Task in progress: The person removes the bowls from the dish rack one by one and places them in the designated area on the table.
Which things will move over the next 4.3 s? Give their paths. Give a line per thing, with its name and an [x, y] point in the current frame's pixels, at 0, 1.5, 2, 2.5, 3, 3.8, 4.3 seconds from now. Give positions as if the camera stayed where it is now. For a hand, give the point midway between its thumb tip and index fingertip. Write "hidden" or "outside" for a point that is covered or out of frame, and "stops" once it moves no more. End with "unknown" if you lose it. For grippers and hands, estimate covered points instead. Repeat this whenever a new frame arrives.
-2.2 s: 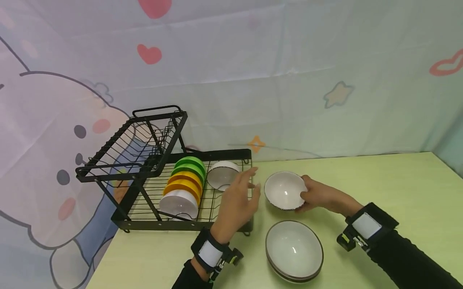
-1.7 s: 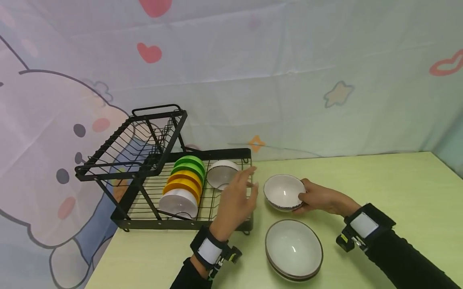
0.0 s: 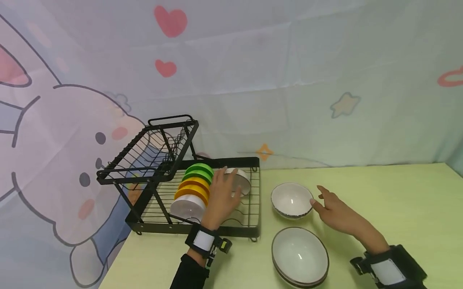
left hand: [244, 176] [239, 179] [238, 180] [238, 179] [238, 179] [232, 174] [234, 174]

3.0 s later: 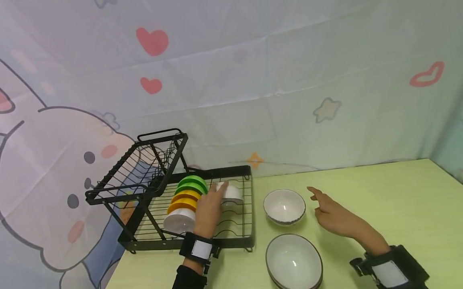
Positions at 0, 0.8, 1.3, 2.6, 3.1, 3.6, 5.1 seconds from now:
white ceramic bowl with dark rim: [229, 193] [226, 190] [230, 191] [247, 191] [252, 192] [260, 196] [279, 194]
left hand: [230, 188] [225, 183] [226, 183] [237, 181] [240, 181] [248, 183] [259, 185]
right hand: [311, 194] [311, 193] [312, 193] [301, 190] [294, 191] [282, 191] [296, 192]

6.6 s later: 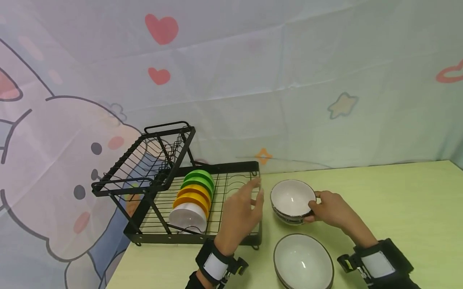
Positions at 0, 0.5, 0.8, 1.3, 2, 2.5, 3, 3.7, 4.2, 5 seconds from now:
left hand: [266, 183] [266, 183] [266, 183] [265, 184] [259, 187] [248, 184] [238, 190] [204, 204] [208, 209] [204, 206]
right hand: [309, 197] [309, 197] [310, 194] [310, 195] [310, 193] [311, 190] [309, 190] [318, 191] [334, 194] [333, 202]

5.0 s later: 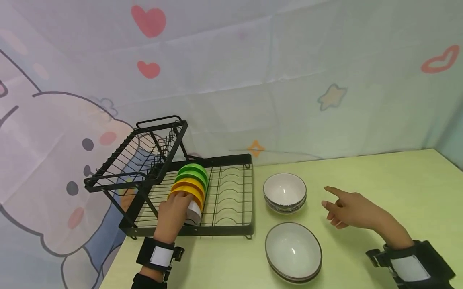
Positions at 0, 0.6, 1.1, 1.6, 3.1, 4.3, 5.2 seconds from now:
plain white plastic bowl: [188, 212] [190, 206] [202, 193] [218, 185] [277, 200] [289, 195] [335, 172]
left hand: [198, 199] [196, 194] [205, 187] [221, 180] [261, 192] [275, 192] [270, 188]
right hand: [323, 192] [322, 194] [324, 192] [326, 191] [287, 192] [303, 184] [350, 168]

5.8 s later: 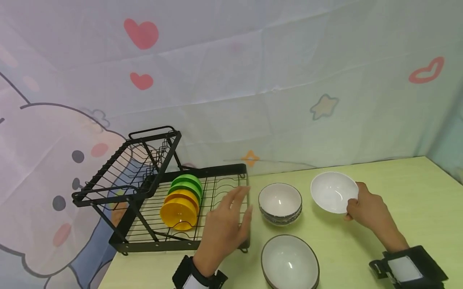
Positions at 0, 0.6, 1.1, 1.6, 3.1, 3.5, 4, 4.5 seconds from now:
plain white plastic bowl: [334, 193] [333, 202] [331, 203] [330, 199] stops
left hand: [255, 193] [252, 192] [248, 192] [244, 193] [192, 196] [198, 201] [196, 201] [190, 199]
right hand: [351, 190] [349, 195] [350, 194] [353, 185] [311, 192] stops

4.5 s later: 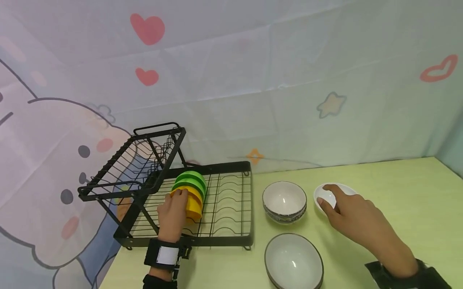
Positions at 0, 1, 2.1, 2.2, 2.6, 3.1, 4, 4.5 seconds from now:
yellow plastic bowl: [188, 207] [202, 200] [228, 194] [233, 195] [238, 196] [247, 201] [257, 208] [260, 209]
left hand: [194, 196] [205, 193] [226, 191] [228, 191] [233, 192] [242, 195] [250, 198] [253, 196]
right hand: [317, 192] [317, 193] [313, 194] [312, 195] [304, 196] [279, 199] [276, 201] [281, 203]

